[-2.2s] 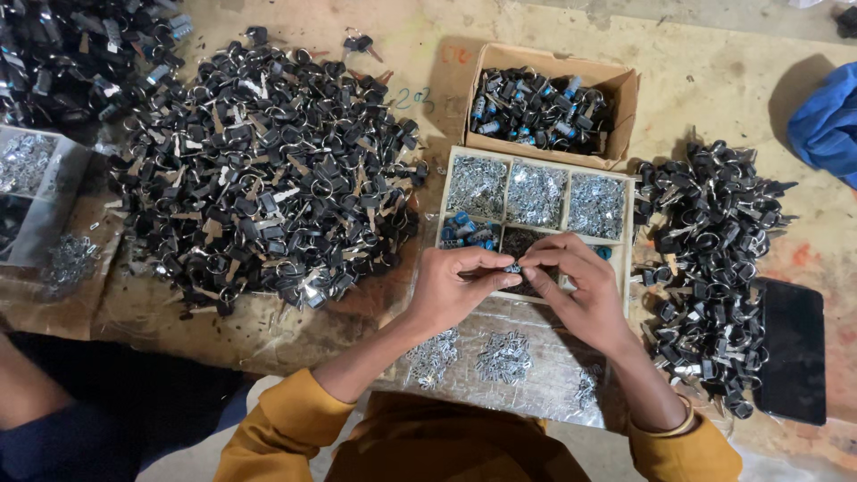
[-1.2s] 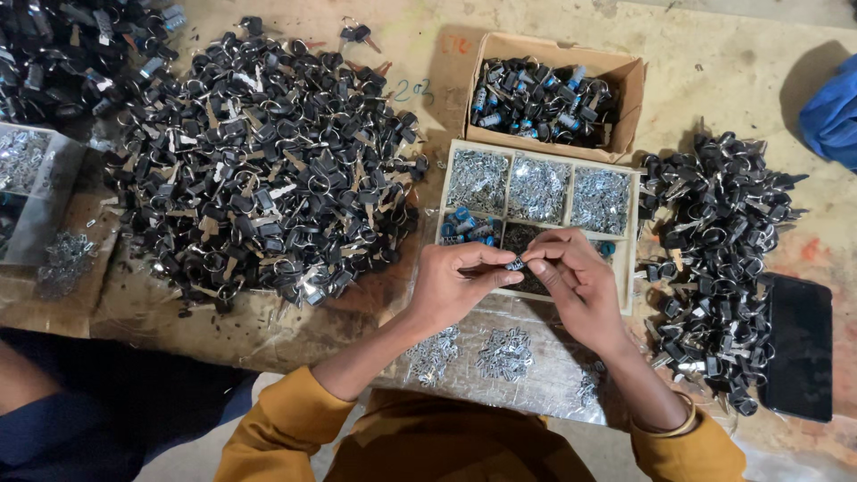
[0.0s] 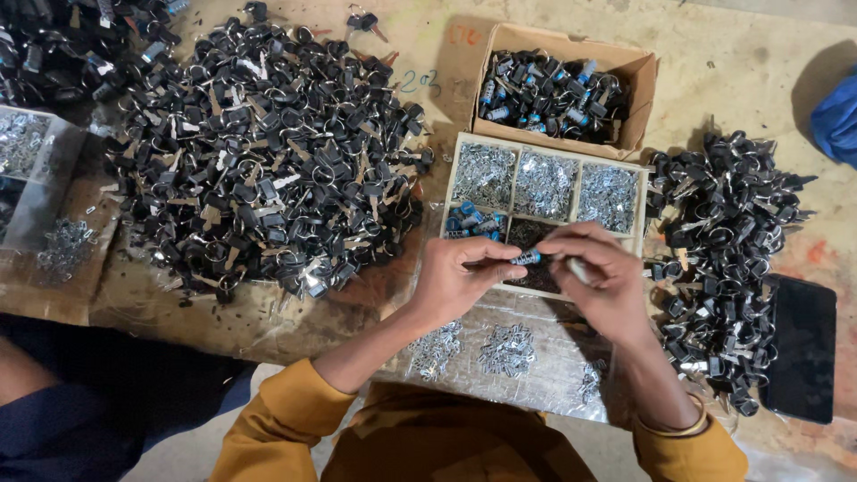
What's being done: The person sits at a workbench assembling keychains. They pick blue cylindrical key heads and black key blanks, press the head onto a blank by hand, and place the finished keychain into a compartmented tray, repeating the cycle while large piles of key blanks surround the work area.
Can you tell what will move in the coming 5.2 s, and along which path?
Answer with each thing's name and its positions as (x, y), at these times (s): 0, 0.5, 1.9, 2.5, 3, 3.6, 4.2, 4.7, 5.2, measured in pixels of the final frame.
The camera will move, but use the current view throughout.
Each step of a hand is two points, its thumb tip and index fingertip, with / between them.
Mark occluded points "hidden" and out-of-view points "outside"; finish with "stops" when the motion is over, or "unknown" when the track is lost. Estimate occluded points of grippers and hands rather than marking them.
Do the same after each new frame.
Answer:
right hand: (545, 271)/(537, 249) (538, 267)/(542, 254) (548, 262)/(549, 252) (548, 257)/(550, 247) (542, 262)/(546, 252) (538, 264)/(542, 253) (534, 272)/(535, 259) (567, 273)/(566, 257) (592, 351)/(593, 335)

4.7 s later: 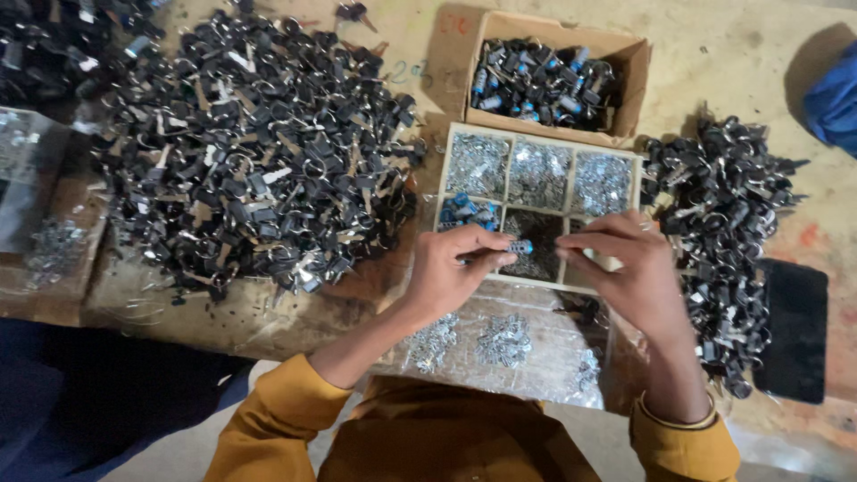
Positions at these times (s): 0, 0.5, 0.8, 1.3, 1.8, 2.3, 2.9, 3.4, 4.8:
blue-capped lock cylinder: (520, 246) (513, 253) (474, 345) (484, 404) (489, 389) (488, 390) (476, 383) (478, 381) (456, 376)
left hand: (508, 255)/(507, 245) (498, 263)/(497, 249) (465, 356)/(458, 344) (475, 416)/(475, 393) (480, 405)/(477, 385) (479, 404)/(478, 389) (471, 398)/(467, 379) (472, 394)/(467, 377) (451, 393)/(442, 379)
right hand: (561, 258)/(560, 241) (587, 335)/(588, 320) (558, 388)/(578, 366) (542, 412)/(557, 386) (516, 409)/(514, 394) (505, 405)/(508, 387) (533, 396)/(543, 386) (515, 414)/(510, 402) (493, 401)/(483, 383)

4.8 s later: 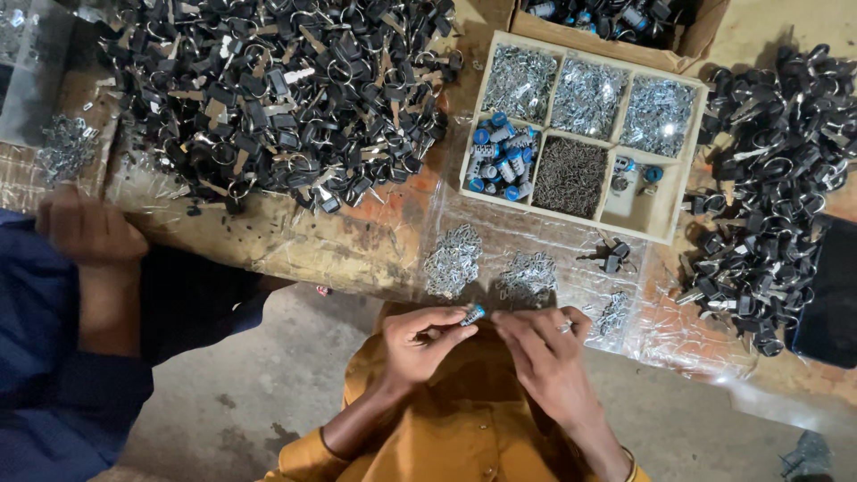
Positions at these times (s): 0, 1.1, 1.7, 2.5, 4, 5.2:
blue-capped lock cylinder: (473, 315) (450, 304) (459, 310) (493, 321) (502, 325) (494, 325)
left hand: (467, 330)/(459, 316) (444, 320)/(437, 308) (453, 326)/(445, 315) (487, 334)/(481, 317) (493, 338)/(489, 321) (487, 340)/(482, 324)
right hand: (509, 340)/(501, 322) (476, 323)/(480, 292) (482, 327)/(483, 301) (511, 331)/(516, 324) (515, 341)/(529, 328) (551, 350)/(575, 321)

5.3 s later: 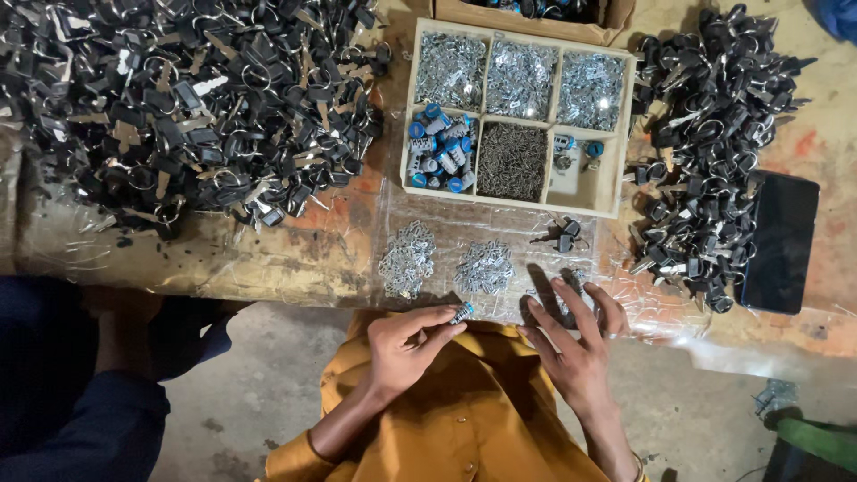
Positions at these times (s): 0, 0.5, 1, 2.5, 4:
blue-capped lock cylinder: (462, 313) (463, 310) (468, 309) (471, 337) (473, 319)
black-headed keys on a ring: (564, 234) (564, 234) (564, 234) (564, 234) (505, 320)
left hand: (456, 328)/(450, 312) (458, 324)/(451, 309) (456, 324)/(457, 314) (460, 336)/(464, 302) (464, 318)/(417, 316)
right hand: (523, 329)/(533, 305) (500, 343)/(501, 333) (472, 330)/(486, 307) (484, 346)/(481, 325) (511, 323)/(510, 311)

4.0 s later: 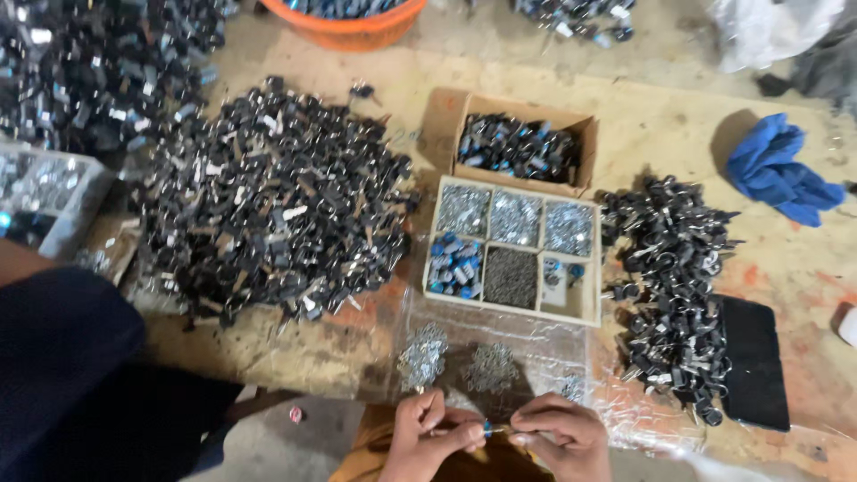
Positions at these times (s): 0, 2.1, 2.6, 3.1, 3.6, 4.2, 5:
black-headed keys on a ring: hidden hidden hidden (667, 311) (610, 350) hidden hidden
left hand: (473, 427)/(429, 424) (451, 299)/(451, 299) (446, 266)/(449, 256) (491, 261)/(486, 244) (559, 275)/(569, 260) (592, 274)/(600, 266) (509, 273)/(510, 257)
right hand: (519, 437)/(518, 423) (611, 248)/(614, 241) (648, 329)/(661, 320) (680, 326)/(679, 309) (609, 364)/(613, 350) (590, 343)/(593, 329) (535, 279)/(540, 272)

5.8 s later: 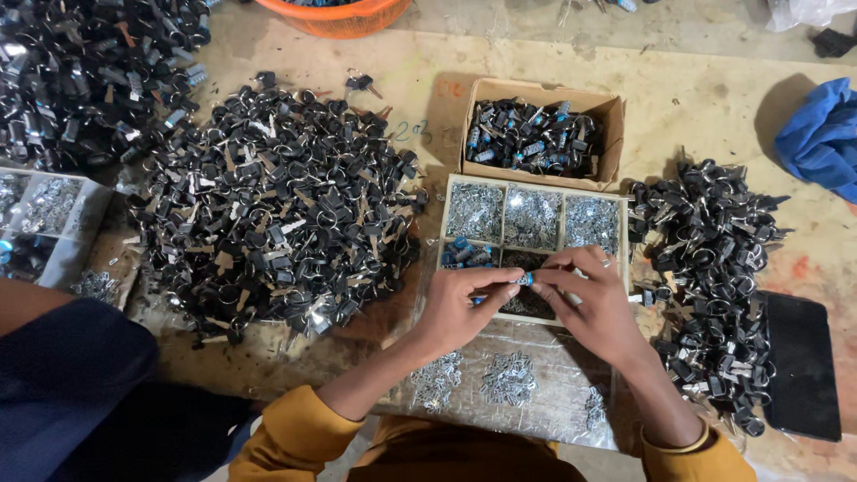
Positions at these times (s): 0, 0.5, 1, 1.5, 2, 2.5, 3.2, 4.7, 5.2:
right hand: (538, 289)/(537, 276) (543, 281)/(544, 272) (539, 286)/(536, 274) (536, 289)/(534, 276) (545, 286)/(540, 276) (538, 297)/(530, 284) (550, 275)/(560, 269) (542, 295)/(546, 285) (548, 282)/(552, 274)

